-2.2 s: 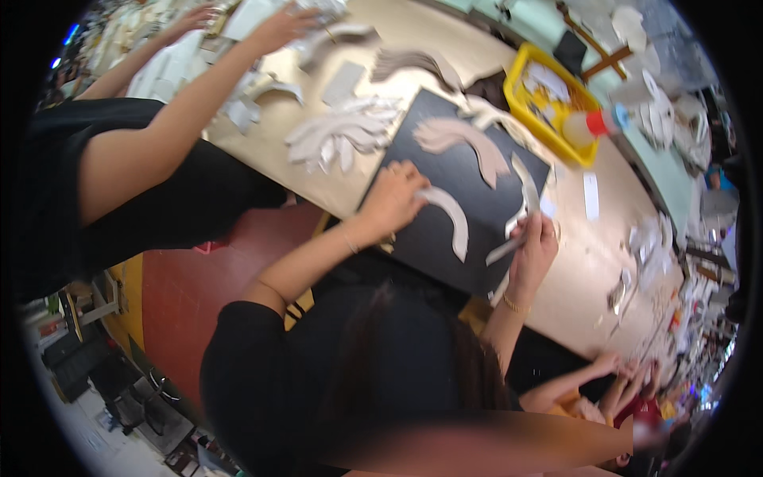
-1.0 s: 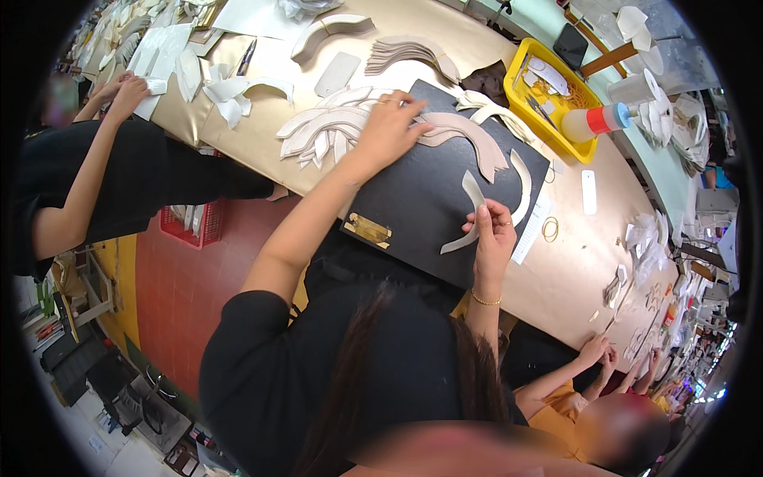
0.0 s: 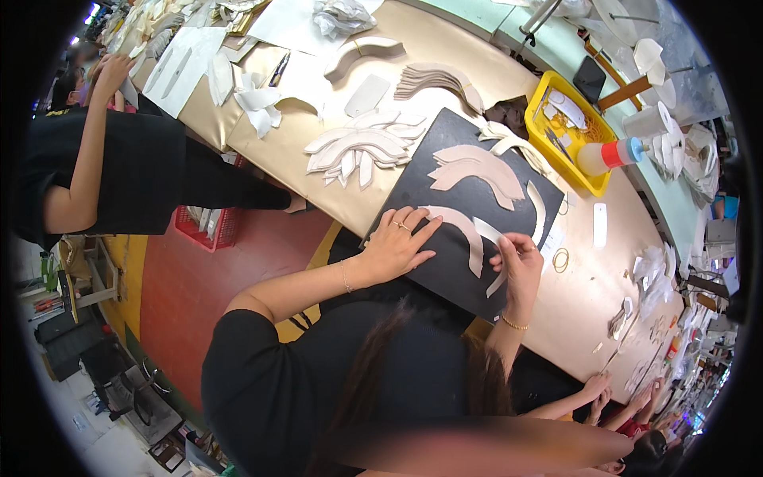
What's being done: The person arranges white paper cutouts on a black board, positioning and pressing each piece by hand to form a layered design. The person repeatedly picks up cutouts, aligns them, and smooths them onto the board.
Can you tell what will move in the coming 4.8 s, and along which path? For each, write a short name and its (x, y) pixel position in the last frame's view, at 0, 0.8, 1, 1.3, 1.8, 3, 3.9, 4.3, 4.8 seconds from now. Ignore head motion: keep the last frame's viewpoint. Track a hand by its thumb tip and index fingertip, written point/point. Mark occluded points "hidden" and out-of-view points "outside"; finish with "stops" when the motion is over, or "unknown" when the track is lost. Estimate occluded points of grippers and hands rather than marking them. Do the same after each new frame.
curved white strip: (501, 248) (462, 222) (462, 222) (462, 224) (463, 227) (461, 220) (456, 241) (460, 228) (457, 226)
left hand: (429, 251)/(438, 220) (424, 255)/(426, 220) (425, 255)/(428, 217) (428, 252)/(432, 215) (432, 249)/(441, 210) (439, 253)/(451, 224) (445, 233)/(441, 221) (451, 221)/(441, 224) (447, 220)/(432, 224)
right hand: (502, 235)/(502, 235) (458, 211)/(459, 214) (457, 210)/(458, 214) (456, 211)/(458, 215) (473, 234)/(478, 235) (472, 225)/(474, 213) (465, 243)/(461, 240) (471, 235)/(472, 233) (470, 232)/(472, 233)

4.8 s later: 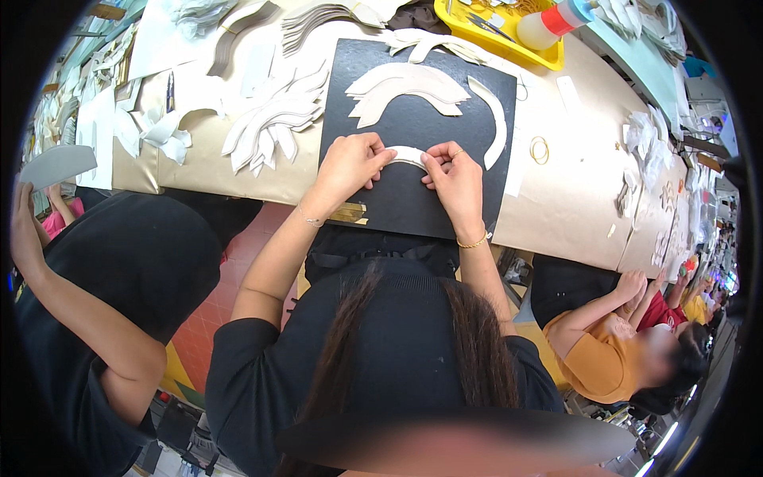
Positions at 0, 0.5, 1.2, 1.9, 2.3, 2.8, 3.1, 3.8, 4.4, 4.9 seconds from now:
curved white strip: (408, 155) (407, 155) (405, 155) (403, 155) (389, 156) (414, 157) (397, 157) (503, 163) (452, 172) (480, 176)
curved beige cutout: (408, 149) (407, 150) (404, 150) (404, 151) (387, 153) (412, 154) (392, 157) (413, 156) (261, 117) (261, 117)
left hand: (394, 153)/(380, 163) (395, 154)/(379, 163) (367, 159)/(361, 169) (347, 170)/(332, 166) (375, 199)/(378, 170) (387, 169)/(387, 147) (387, 171)/(392, 160) (386, 162)/(380, 149) (388, 107)/(383, 85) (398, 104)/(397, 99)
right hand: (424, 156)/(428, 155) (424, 155)/(429, 156) (443, 178)/(449, 172) (438, 179)/(446, 165) (384, 205)/(394, 158) (429, 214)/(447, 176) (408, 164)/(398, 143) (507, 161)/(507, 150) (453, 161)/(448, 148) (490, 160)/(485, 150)

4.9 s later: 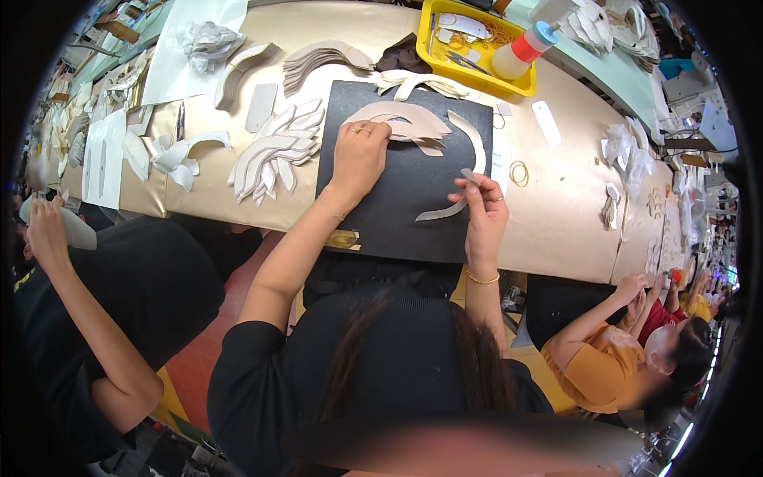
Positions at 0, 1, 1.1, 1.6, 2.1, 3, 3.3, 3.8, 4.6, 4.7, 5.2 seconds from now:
curved white strip: (463, 200) (399, 217) (397, 209) (398, 199) (397, 199) (398, 201) (393, 198) (400, 198) (351, 176) (289, 153) hidden
curved beige cutout: (402, 126) (394, 195) (394, 195) (397, 193) (397, 193) (398, 197) (393, 193) (400, 194) (352, 172) (289, 150) (263, 153)
curved white strip: (478, 143) (478, 143) (478, 143) (478, 143) (478, 143) (478, 143) (478, 143) (478, 143) (478, 153) (481, 161) (492, 178)
left hand: (387, 140)/(386, 135) (387, 221)/(384, 218) (381, 212)/(378, 213) (377, 200)/(366, 208) (379, 200)/(366, 209) (358, 213)/(345, 224) (347, 205)/(324, 201) (360, 212)/(342, 196) (318, 180)/(318, 172) (269, 165)/(264, 156) (404, 136)/(400, 118)
right hand: (471, 185)/(466, 176) (411, 216)/(409, 199) (412, 215)/(412, 204) (423, 199)/(428, 210) (422, 200)/(428, 210) (436, 222)/(443, 221) (406, 216)/(415, 195) (408, 258)/(432, 213) (472, 150)/(477, 141) (477, 156)/(482, 147) (492, 167)/(487, 165)

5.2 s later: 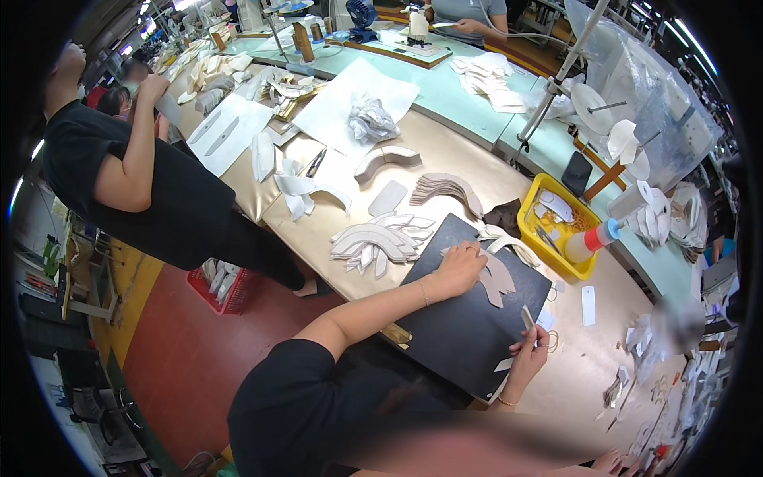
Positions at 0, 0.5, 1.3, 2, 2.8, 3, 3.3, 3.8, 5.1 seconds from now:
curved white strip: (532, 334) (536, 327) (475, 332) (476, 330) (465, 329) (459, 331) (449, 334) (457, 314) (457, 316)
curved beige cutout: (483, 272) (490, 296) (464, 316) stops
left hand: (478, 279)/(481, 264) (485, 299)/(485, 292) (472, 329)/(474, 319) (467, 321)/(462, 324) (453, 327)/(449, 326) (448, 330)/(443, 330) (434, 327)/(431, 329) (442, 310)/(429, 313) (425, 311)/(416, 315)
right hand: (533, 328)/(529, 325) (536, 326)/(536, 319) (467, 335)/(466, 335) (471, 330)/(472, 330) (472, 332)/(470, 331) (468, 335)/(467, 336) (466, 344)/(464, 345) (471, 321)/(473, 329) (477, 342)/(481, 343)

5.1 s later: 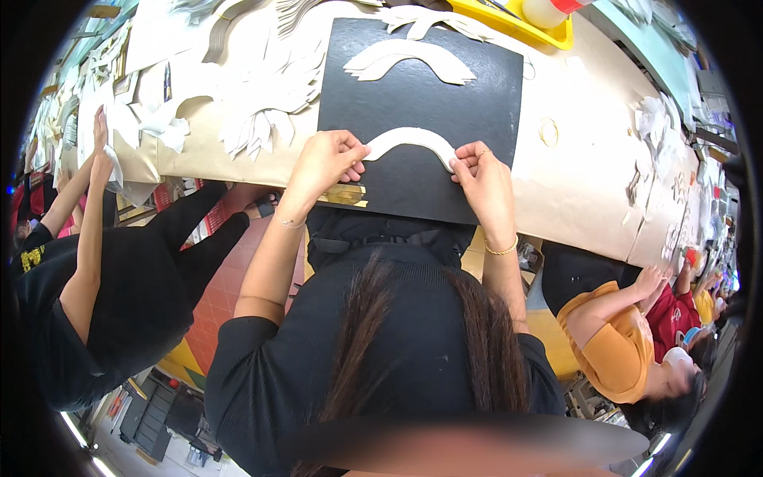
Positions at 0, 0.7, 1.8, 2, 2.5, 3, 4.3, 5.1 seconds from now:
curved white strip: (410, 137) (410, 137) (448, 147) (528, 146) (490, 146) (500, 142) (482, 138) (450, 162)
curved beige cutout: (410, 132) (410, 132) (405, 139) (425, 142) (296, 97) (266, 96) stops
curved beige cutout: (411, 52) (411, 52) (411, 52) (411, 52) (411, 52) (425, 51) (412, 148) (384, 171)
left hand: (368, 147)/(361, 156) (362, 145)/(342, 159) (384, 167)/(384, 144) (403, 152)/(398, 126) (269, 102)/(258, 94) (400, 60)/(394, 53) (424, 173)/(426, 140) (439, 165)/(437, 160)
right hand: (452, 159)/(459, 157) (453, 164)/(465, 160) (453, 144)/(449, 135) (533, 134)/(527, 120) (491, 135)/(483, 127) (502, 137)/(501, 125) (486, 136)/(480, 126) (436, 160)/(437, 153)

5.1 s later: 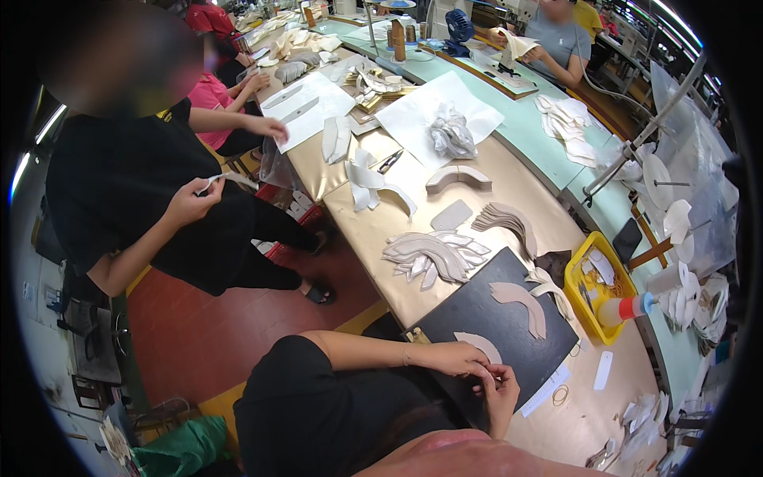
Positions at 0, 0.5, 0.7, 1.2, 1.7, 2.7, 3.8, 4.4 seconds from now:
curved white strip: (492, 377) (494, 364) (494, 364) (492, 365) (497, 363) (485, 364) (491, 363) (494, 361)
left hand: (487, 374)/(484, 371) (485, 356)/(480, 360) (483, 357)/(479, 360) (482, 362)/(476, 363) (481, 356)/(476, 355) (475, 362)/(472, 357) (479, 356)/(478, 352) (479, 350)/(478, 350)
right hand: (485, 370)/(488, 367) (502, 370)/(498, 370) (499, 370)/(496, 368) (498, 370)/(492, 370) (510, 371)/(504, 370) (491, 366)/(486, 366) (499, 369)/(495, 369) (507, 370)/(502, 371)

